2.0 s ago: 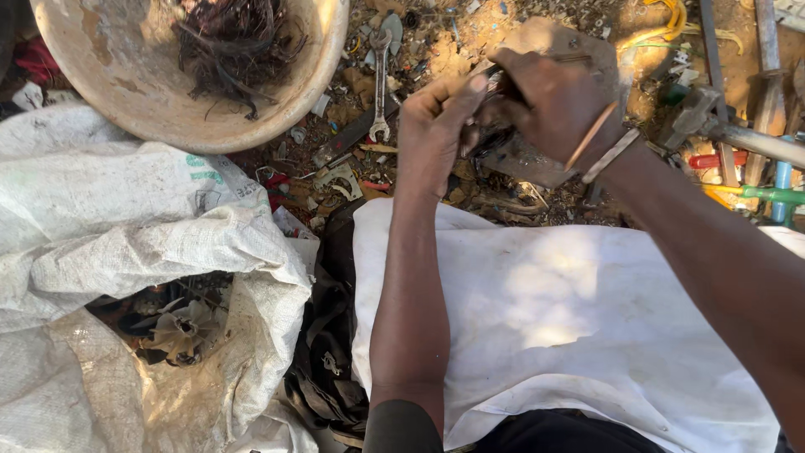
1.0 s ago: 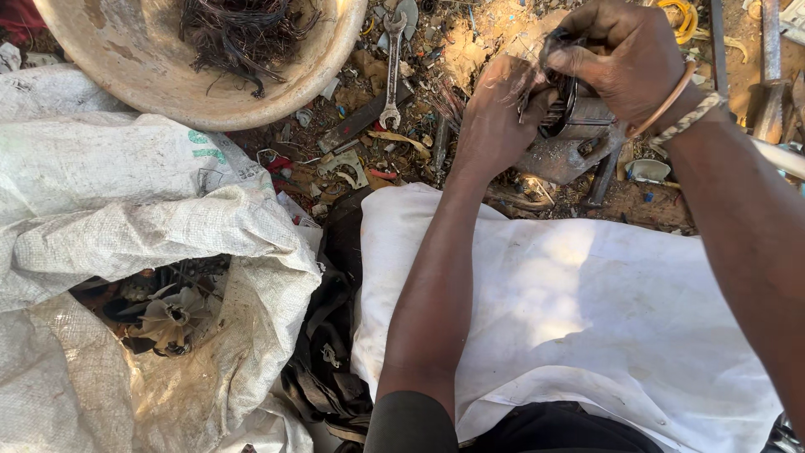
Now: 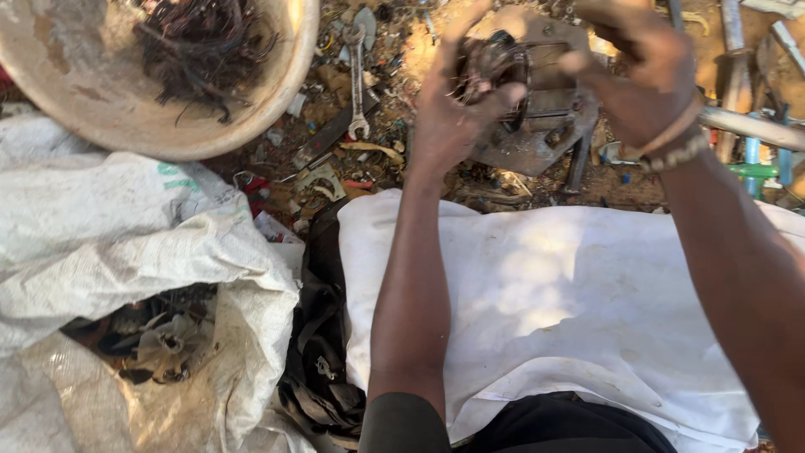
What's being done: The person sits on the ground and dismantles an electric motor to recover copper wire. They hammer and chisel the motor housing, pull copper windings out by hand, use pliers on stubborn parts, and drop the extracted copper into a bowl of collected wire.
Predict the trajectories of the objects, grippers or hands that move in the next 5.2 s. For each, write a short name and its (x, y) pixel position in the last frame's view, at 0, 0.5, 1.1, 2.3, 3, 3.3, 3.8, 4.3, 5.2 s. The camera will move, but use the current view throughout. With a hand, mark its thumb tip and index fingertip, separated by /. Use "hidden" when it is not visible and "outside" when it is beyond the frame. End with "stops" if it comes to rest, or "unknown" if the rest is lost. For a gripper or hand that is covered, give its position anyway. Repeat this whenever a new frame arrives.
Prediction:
flat steel chisel: (579, 161) (589, 120) (636, 111) hidden (609, 117) (618, 128) (520, 137) (513, 145) (670, 118)
copper wire bundle: (481, 69) (466, 76) (478, 76) (477, 81) (470, 83) (463, 88) (456, 106) (469, 116) (459, 114)
left hand: (522, 94)/(478, 19) (482, 73)/(476, 53) (473, 80)/(468, 53) (494, 83)/(480, 48) (482, 61)/(480, 46) (469, 63)/(471, 50) (459, 82)/(449, 62) (473, 110)/(467, 75) (457, 99)/(451, 74)
right hand: (576, 67)/(584, 31) (550, 172)/(566, 172) (620, 152)/(609, 160) (590, 37)/(578, 20) (588, 165)/(617, 152) (607, 160)/(604, 150) (522, 189)/(525, 196) (509, 202)/(520, 210) (605, 171)/(594, 187)

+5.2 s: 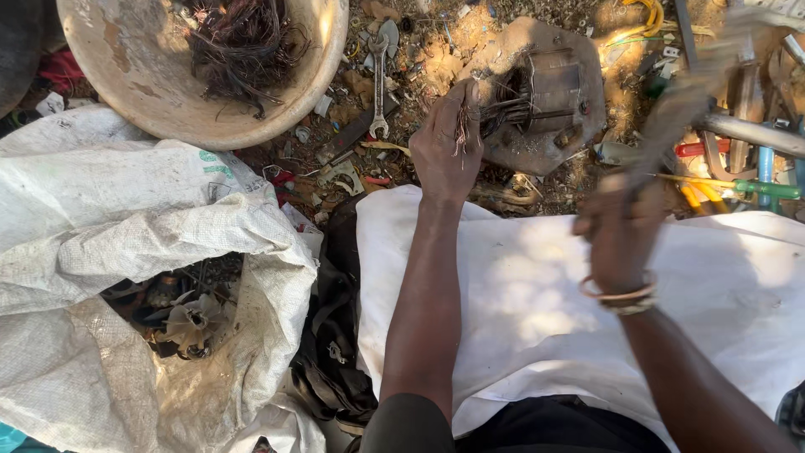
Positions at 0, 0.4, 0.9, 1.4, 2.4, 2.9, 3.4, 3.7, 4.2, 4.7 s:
flat steel chisel: (673, 120) (657, 110) (610, 137) (616, 139) (636, 145) stops
copper wire bundle: (473, 116) (446, 118) (369, 117) (496, 157) (627, 147) (679, 162) (622, 191) (627, 160) (737, 75) (598, 230)
left hand: (472, 102)/(467, 79) (441, 95)/(434, 81) (360, 106)/(360, 93) (516, 142)/(521, 127) (633, 168)/(605, 139) (663, 230)/(636, 176) (608, 198)/(595, 189) (613, 190)/(607, 170) (564, 141)/(580, 146) (589, 151)/(605, 134)
right hand: (612, 172)/(602, 188) (614, 172)/(617, 181) (605, 156)/(629, 139) (534, 161)/(493, 128) (665, 146)/(640, 124) (796, 103)/(713, 141) (659, 212)/(628, 153) (650, 179)/(672, 175) (734, 99)/(725, 141) (621, 212)/(617, 200)

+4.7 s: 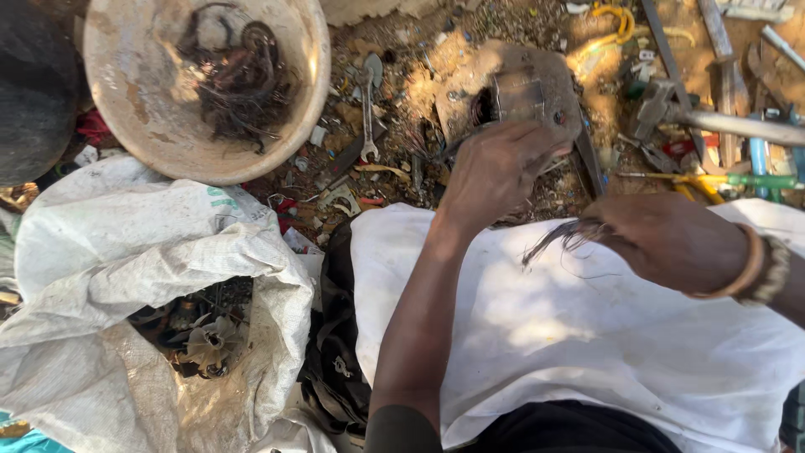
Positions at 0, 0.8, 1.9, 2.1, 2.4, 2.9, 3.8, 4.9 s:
copper wire bundle: (572, 233) (572, 176) (245, 98) (245, 98) (245, 98) (245, 98) (245, 98) hidden
copper wire bundle: hidden hidden (454, 138) (453, 145) (445, 152) (445, 149) (440, 151) (446, 125)
left hand: (557, 159)/(569, 142) (530, 181)/(568, 166) (471, 160)/(445, 122) (463, 167)/(427, 134) (460, 170)/(425, 183) (453, 179)/(431, 185) (438, 176)/(435, 184) (452, 123)/(453, 119)
right hand: (597, 214)/(593, 203) (577, 190)/(593, 169) (573, 167)/(593, 150) (504, 145)/(540, 89) (490, 152)/(480, 75) (489, 154)/(483, 77) (490, 147)/(483, 76) (486, 152)/(487, 89)

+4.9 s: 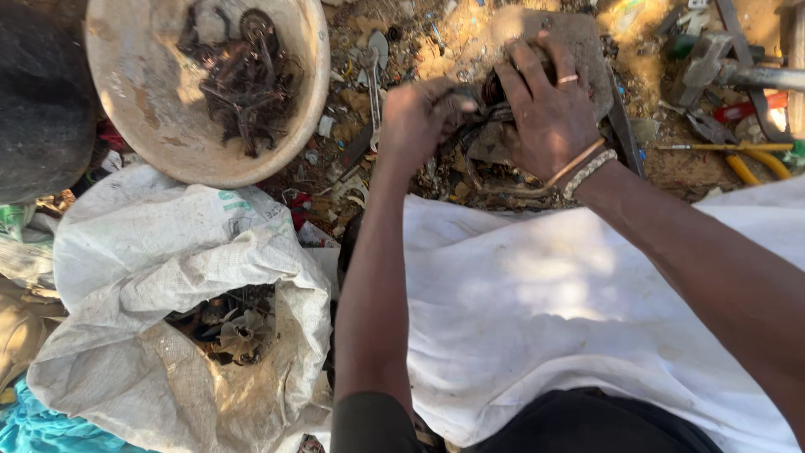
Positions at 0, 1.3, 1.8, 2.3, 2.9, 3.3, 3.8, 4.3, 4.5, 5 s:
electric motor stator on metal plate: (535, 86) (536, 81) (541, 78) (539, 82) (533, 84) (532, 80) (532, 80) (532, 80) (517, 85) (519, 82)
flat steel chisel: (623, 126) (736, 70) (718, 211) (739, 164) (478, 178) (685, 72) (661, 82) (656, 48) (543, 7) (486, 20)
copper wire bundle: (459, 107) (459, 102) (469, 109) (466, 110) (426, 124) (413, 121) (340, 110) hidden hidden hidden
left hand: (465, 104)/(466, 100) (432, 108)/(426, 91) (445, 124)/(442, 99) (444, 135)/(438, 106) (406, 138)/(412, 113) (375, 125)/(372, 112) (377, 107)/(369, 74) (489, 156)/(461, 167) (479, 163)/(472, 171) (477, 159)/(479, 144)
right hand: (505, 132)/(504, 62) (687, 145)/(684, 131) (734, 182)/(698, 184) (645, 167)/(630, 192) (497, 239)/(504, 242) (660, 124)/(660, 139) (639, 128)/(640, 141) (596, 118)/(631, 122) (537, 53)/(569, 19) (514, 79)/(537, 41)

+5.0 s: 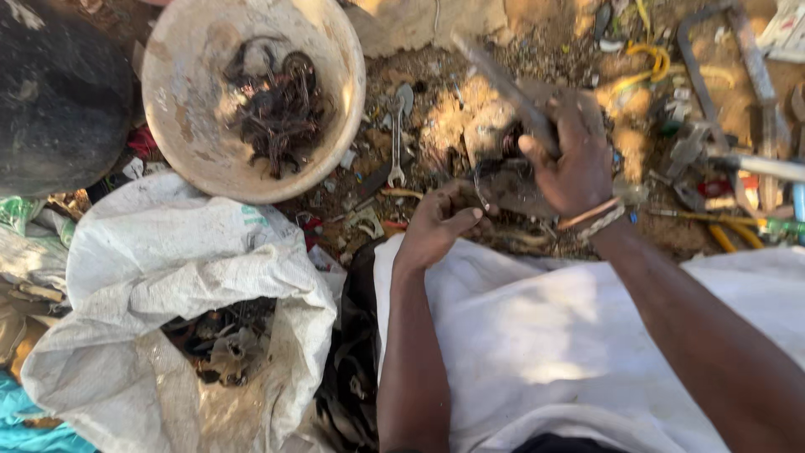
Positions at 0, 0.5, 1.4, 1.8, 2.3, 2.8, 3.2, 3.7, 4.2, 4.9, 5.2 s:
electric motor stator on metal plate: (531, 145) (547, 141) (546, 145) (538, 145) (538, 145) (544, 143) (543, 141) (544, 143) (539, 143) (540, 146) (546, 145)
flat steel chisel: (507, 91) (539, 203) (624, 197) (507, 233) (637, 218) (638, 109) (614, 109) (611, 102) (583, 105) (586, 160) (539, 186)
small bunch of copper strands: (481, 182) (495, 166) (505, 174) (431, 173) hidden hidden hidden hidden hidden hidden hidden
small bunch of copper strands: hidden hidden hidden hidden (484, 170) (498, 176) (506, 179) (507, 158) (489, 176) (450, 162) (476, 161)
left hand: (490, 206)/(493, 193) (491, 177)/(491, 159) (494, 183)/(488, 176) (432, 191)/(431, 185) (490, 182)/(469, 157) (494, 192)/(481, 185) (501, 207)/(483, 183) (488, 156)/(484, 153) (485, 202)/(469, 170) (451, 169)/(433, 146) (459, 162)/(460, 145)
right hand: (526, 142)/(548, 113) (553, 253)/(549, 264) (575, 246)/(566, 254) (520, 292)/(524, 302) (612, 263)/(607, 277) (580, 162)/(609, 141) (561, 153)/(591, 141) (569, 145)/(585, 135) (543, 156)/(577, 142) (557, 211)/(566, 208) (547, 240)/(550, 244)

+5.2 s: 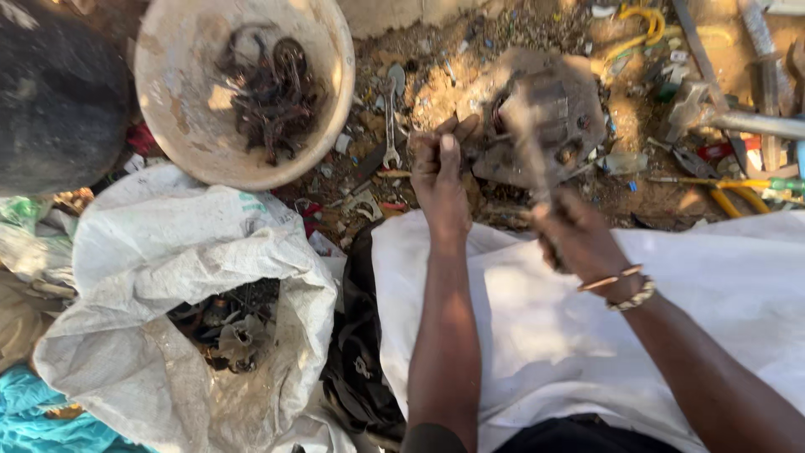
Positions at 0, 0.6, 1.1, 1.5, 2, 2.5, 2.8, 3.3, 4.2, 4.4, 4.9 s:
flat steel chisel: (533, 157) (674, 159) (494, 217) (645, 179) (602, 184) (705, 188) (630, 147) (614, 164) (593, 186) (678, 162) (639, 156)
small bunch of copper strands: (468, 136) (478, 138) (466, 152) (219, 113) hidden hidden hidden hidden hidden hidden hidden
small bunch of copper strands: hidden hidden hidden hidden (486, 150) (495, 155) (500, 156) (495, 152) (355, 202) (249, 127) hidden
left hand: (451, 137)/(451, 121) (465, 141)/(470, 135) (453, 137)/(457, 134) (237, 114)/(251, 102) (477, 173)/(461, 166) (496, 169)/(470, 150) (495, 171)/(480, 171) (495, 177)/(486, 175) (384, 185)/(376, 181) (263, 147)/(243, 135) (505, 136)/(499, 129)
right hand: (543, 211)/(546, 216) (571, 200)/(569, 194) (500, 248)/(512, 248) (616, 240)/(614, 247) (588, 242)/(583, 248) (656, 199)/(637, 208) (577, 206)/(577, 210) (557, 226)/(553, 246) (569, 243)/(573, 242) (637, 227)/(643, 230) (620, 193)/(619, 195)

